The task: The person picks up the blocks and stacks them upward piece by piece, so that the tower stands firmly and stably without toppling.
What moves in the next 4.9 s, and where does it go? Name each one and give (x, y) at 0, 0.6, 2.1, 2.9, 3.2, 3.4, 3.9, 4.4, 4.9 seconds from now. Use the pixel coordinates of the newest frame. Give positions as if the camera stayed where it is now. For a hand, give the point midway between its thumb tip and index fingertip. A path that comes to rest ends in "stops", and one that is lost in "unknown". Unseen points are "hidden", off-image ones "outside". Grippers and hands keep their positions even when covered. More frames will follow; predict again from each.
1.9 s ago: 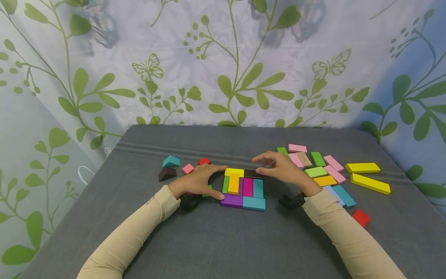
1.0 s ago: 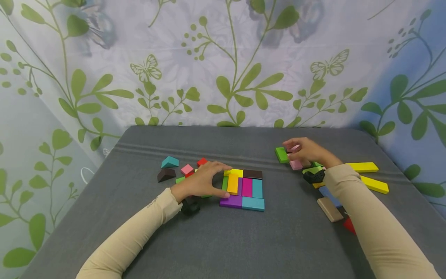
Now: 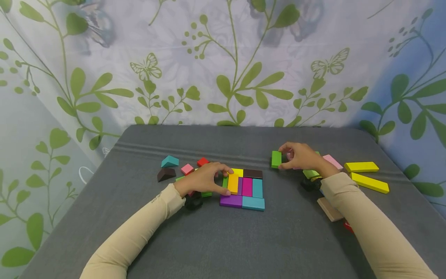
green block: (276, 160) (262, 170) (255, 187) stops
long yellow block: (370, 183) (370, 183) (370, 183) (370, 183) (370, 183) (369, 182) (370, 176) (352, 164) (326, 161)
right hand: (282, 160) (269, 172) (270, 179) (361, 162) (382, 172) (384, 183) (385, 180) (363, 168) (338, 164)

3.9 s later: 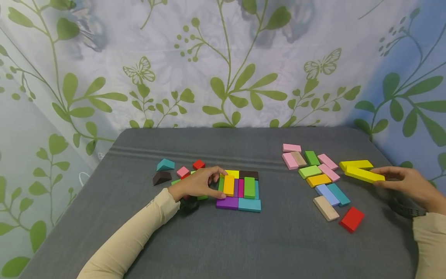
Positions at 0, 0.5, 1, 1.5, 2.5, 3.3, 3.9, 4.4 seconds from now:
long yellow block: (364, 174) (346, 164) (320, 161) (294, 165) (249, 177) (239, 179) stops
right hand: (380, 178) (357, 167) (332, 164) (307, 167) (260, 179) (251, 181) (252, 181) (296, 151)

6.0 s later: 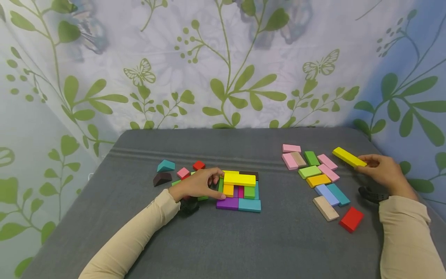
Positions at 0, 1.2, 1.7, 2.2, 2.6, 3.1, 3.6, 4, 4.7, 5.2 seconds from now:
long yellow block: (349, 157) (292, 150) (272, 161) (251, 177) (242, 187) (239, 190) (237, 189) (234, 192) stops
right hand: (364, 164) (307, 156) (286, 165) (265, 180) (256, 191) (254, 194) (254, 192) (255, 187) (307, 184) (328, 208)

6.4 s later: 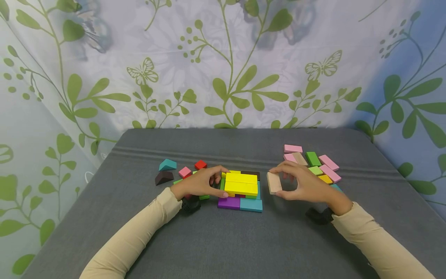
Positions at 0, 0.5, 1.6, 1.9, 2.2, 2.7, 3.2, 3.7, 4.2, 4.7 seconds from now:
plain wooden block: (274, 183) (254, 182) (238, 181) stops
red rectangular block: (356, 219) (356, 219) (356, 219) (356, 219) (356, 219) (356, 219) (356, 219) (354, 221) (350, 213) (319, 196)
right hand: (277, 185) (256, 183) (240, 182) (240, 182) (252, 178) (301, 184) (353, 201) (361, 217) (356, 214) (322, 196)

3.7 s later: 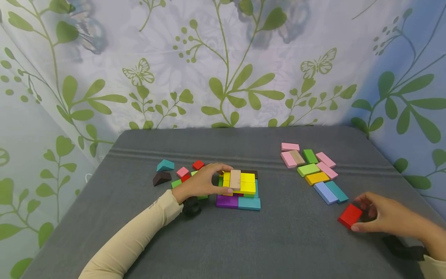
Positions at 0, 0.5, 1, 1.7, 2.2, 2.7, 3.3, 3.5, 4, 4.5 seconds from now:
red rectangular block: (350, 216) (346, 209) (315, 192) (261, 177) (246, 179) stops
light pink block: (289, 159) (289, 159) (289, 159) (289, 159) (289, 159) (289, 159) (289, 159) (286, 158) (283, 160) (270, 165)
right hand: (358, 213) (352, 210) (319, 193) (267, 177) (252, 180) (250, 181) (281, 159) (291, 159) (291, 163) (279, 166)

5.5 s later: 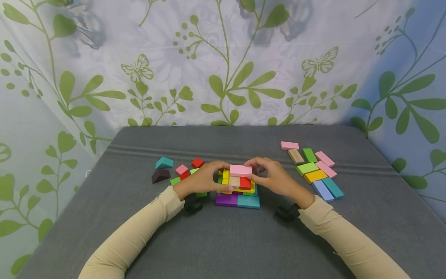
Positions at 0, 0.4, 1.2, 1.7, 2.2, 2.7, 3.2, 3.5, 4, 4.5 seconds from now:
plain wooden block: (295, 157) (295, 157) (295, 157) (296, 157) (292, 154) (280, 151) (262, 158) (252, 170) (241, 184) (240, 182)
right hand: (250, 173) (253, 169) (302, 153) (302, 160) (300, 156) (289, 153) (275, 160) (266, 174) (256, 188) (255, 185)

